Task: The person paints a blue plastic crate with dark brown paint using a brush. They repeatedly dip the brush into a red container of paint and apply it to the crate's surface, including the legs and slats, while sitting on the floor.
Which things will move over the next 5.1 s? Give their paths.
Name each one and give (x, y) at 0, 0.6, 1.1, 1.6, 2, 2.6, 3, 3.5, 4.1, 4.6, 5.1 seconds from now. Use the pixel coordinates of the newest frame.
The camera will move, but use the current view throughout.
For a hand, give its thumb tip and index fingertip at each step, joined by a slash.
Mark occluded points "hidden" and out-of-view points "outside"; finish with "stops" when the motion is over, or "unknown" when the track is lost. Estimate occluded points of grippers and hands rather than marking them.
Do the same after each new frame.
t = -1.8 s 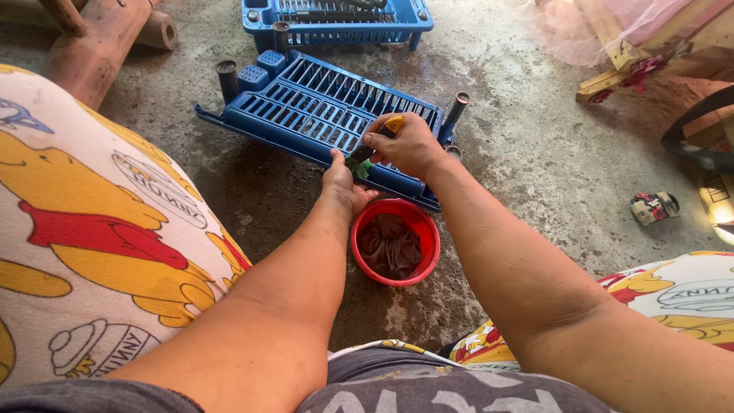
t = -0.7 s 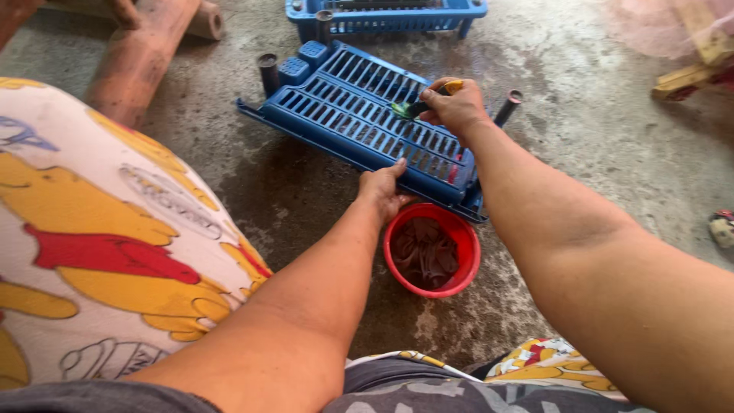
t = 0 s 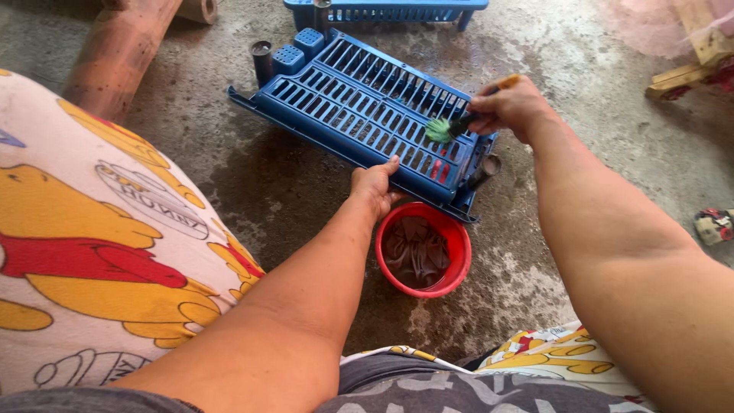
paintbrush with green bristles and yellow-tipped handle: (470, 112) (483, 119) (464, 131) (450, 177) (401, 260) (463, 157) (460, 164) (498, 158) (503, 124) (494, 122) (393, 263)
right hand: (471, 99)/(471, 101) (476, 112)/(478, 108) (461, 127)/(463, 126) (448, 159)/(449, 159) (396, 284)/(404, 271) (457, 135)/(455, 148) (445, 141)/(453, 165) (500, 116)/(502, 141) (497, 85)/(502, 111) (491, 79)/(493, 103) (384, 286)/(388, 277)

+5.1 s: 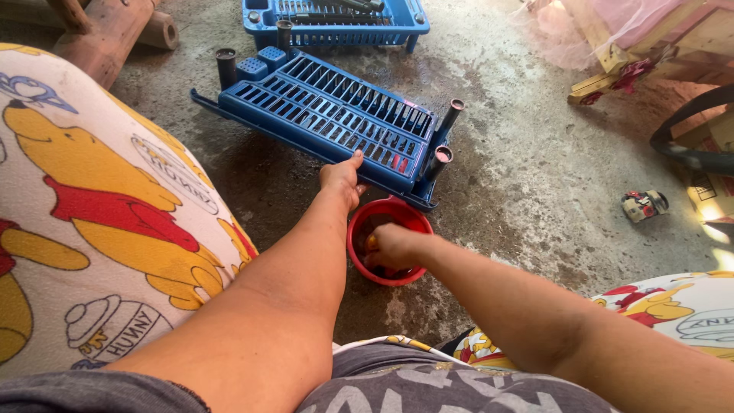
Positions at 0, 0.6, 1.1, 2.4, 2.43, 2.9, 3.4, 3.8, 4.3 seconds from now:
blue slatted plastic rack with black legs: (327, 119) (323, 119) (325, 115) (325, 111) (326, 109) (332, 104) (344, 105) (349, 103) (343, 111)
paintbrush with green bristles and yellow-tipped handle: (373, 244) (432, 119) (460, 111) (377, 243) (381, 239) (464, 114) (456, 125) (463, 119) (469, 140)
left hand: (360, 150)/(350, 156) (359, 150)/(352, 156) (359, 147)/(352, 154) (340, 125)/(332, 142) (339, 127)/(331, 141) (320, 123)/(328, 125) (321, 112)/(326, 115) (322, 111)/(329, 115) (327, 116)/(330, 115)
right hand: (366, 265)/(369, 258) (421, 106)/(425, 124) (458, 86)/(459, 96) (371, 259)/(371, 256) (376, 254)/(377, 252) (490, 94)/(477, 98) (483, 107)/(473, 112) (481, 102)/(475, 105) (461, 122)/(461, 126)

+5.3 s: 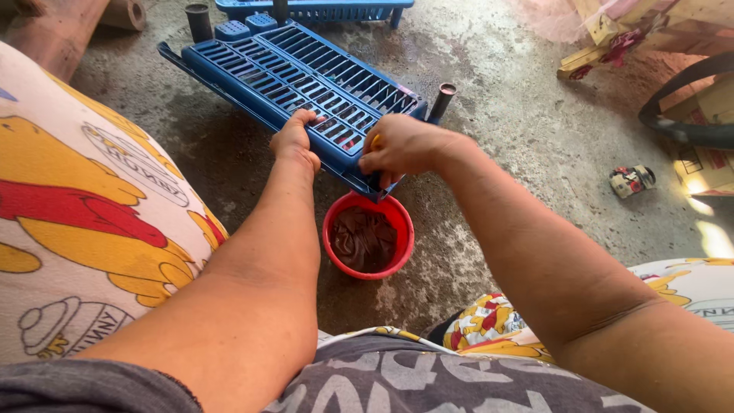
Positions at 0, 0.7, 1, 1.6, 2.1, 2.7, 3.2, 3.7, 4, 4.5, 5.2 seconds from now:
paintbrush with green bristles and yellow-tipped handle: (377, 163) (377, 167) (436, 133) (424, 149) (431, 138) (381, 235) (437, 108) (437, 138) (447, 155) (468, 122) (479, 83)
right hand: (359, 162)/(363, 164) (360, 169)/(364, 171) (429, 114)/(429, 120) (427, 125)/(426, 135) (450, 115)/(439, 127) (379, 239)/(375, 234) (438, 99)/(435, 107) (436, 125)/(429, 136) (450, 139)/(447, 144) (493, 106)/(481, 112) (494, 59)/(486, 70)

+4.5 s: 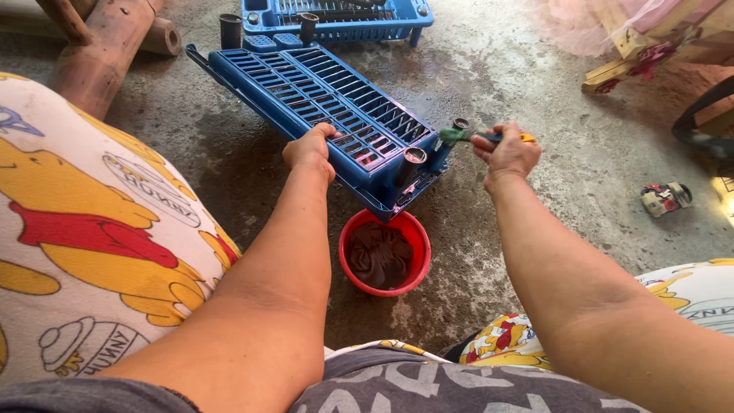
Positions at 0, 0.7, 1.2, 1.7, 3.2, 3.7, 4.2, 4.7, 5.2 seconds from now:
paintbrush with green bristles and yellow-tipped handle: (486, 138) (498, 98) (496, 98) (450, 141) (452, 102) (445, 110) (402, 110) (370, 108) (392, 213)
left hand: (335, 126)/(330, 126) (339, 122)/(332, 124) (341, 118)/(332, 119) (340, 116)/(332, 121) (340, 123)/(331, 125) (298, 119)/(325, 132) (297, 122)/(322, 131) (303, 120)/(326, 136) (295, 127)/(325, 133)
right hand: (512, 122)/(499, 128) (513, 75)/(505, 86) (507, 77)/(499, 84) (451, 121)/(453, 131) (453, 68)/(448, 84) (441, 85)/(440, 94) (398, 77)/(397, 90) (372, 81)/(373, 96) (383, 202)/(390, 212)

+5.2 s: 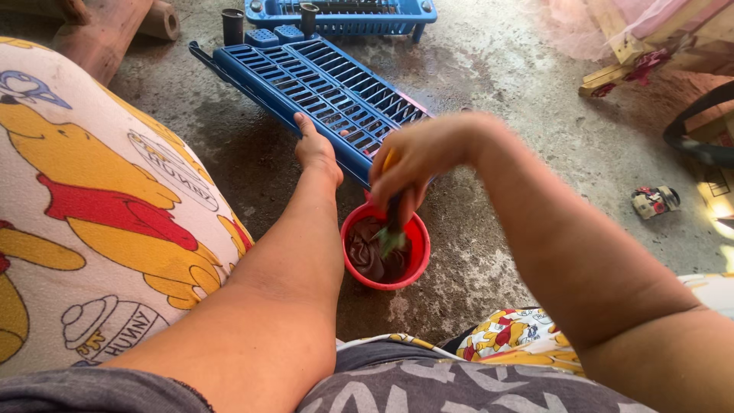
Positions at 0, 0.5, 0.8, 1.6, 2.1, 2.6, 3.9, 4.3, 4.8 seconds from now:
blue slatted plastic rack with black legs: (325, 109) (333, 113) (329, 115) (349, 103) (352, 99) (364, 109) (437, 124) (440, 134) (442, 132)
paintbrush with green bristles and yellow-tipped handle: (393, 204) (376, 250) (424, 126) (432, 97) (438, 89) (383, 67) (352, 110) (423, 184) (410, 174)
left hand: (294, 115)/(323, 124) (324, 128)/(345, 134) (330, 129)/(334, 133) (335, 111)/(338, 114) (336, 105)/(344, 113) (352, 110)/(340, 112) (305, 132)/(361, 135) (327, 148)/(373, 158) (329, 154)/(374, 160)
right hand: (385, 193)/(390, 204) (367, 260)/(369, 260) (423, 88)/(422, 107) (429, 65)/(427, 74) (438, 66)/(437, 74) (381, 30)/(382, 48) (346, 87)/(345, 99) (425, 152)/(423, 158) (414, 141)/(412, 152)

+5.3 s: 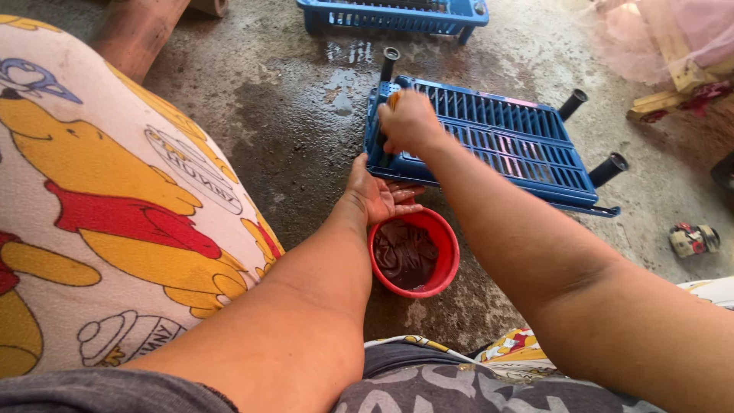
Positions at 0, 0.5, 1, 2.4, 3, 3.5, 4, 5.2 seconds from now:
blue slatted plastic rack with black legs: (482, 145) (485, 142) (487, 144) (488, 141) (490, 142) (483, 143) (490, 143) (506, 131)
paintbrush with green bristles and yellow-tipped handle: (388, 124) (403, 138) (405, 131) (455, 106) (535, 119) (485, 129) (418, 124) (432, 55)
left hand: (365, 151)/(409, 169) (366, 150)/(411, 169) (373, 152)/(418, 173) (396, 156)/(418, 170) (400, 162)/(415, 169) (392, 164)/(408, 173) (391, 162)/(409, 172) (411, 155)/(428, 171)
right hand: (385, 103)/(390, 118) (397, 123)/(398, 131) (400, 112)/(402, 119) (465, 77)/(460, 87) (539, 101)/(538, 102) (497, 108)/(491, 115) (432, 105)/(427, 114) (438, 26)/(437, 35)

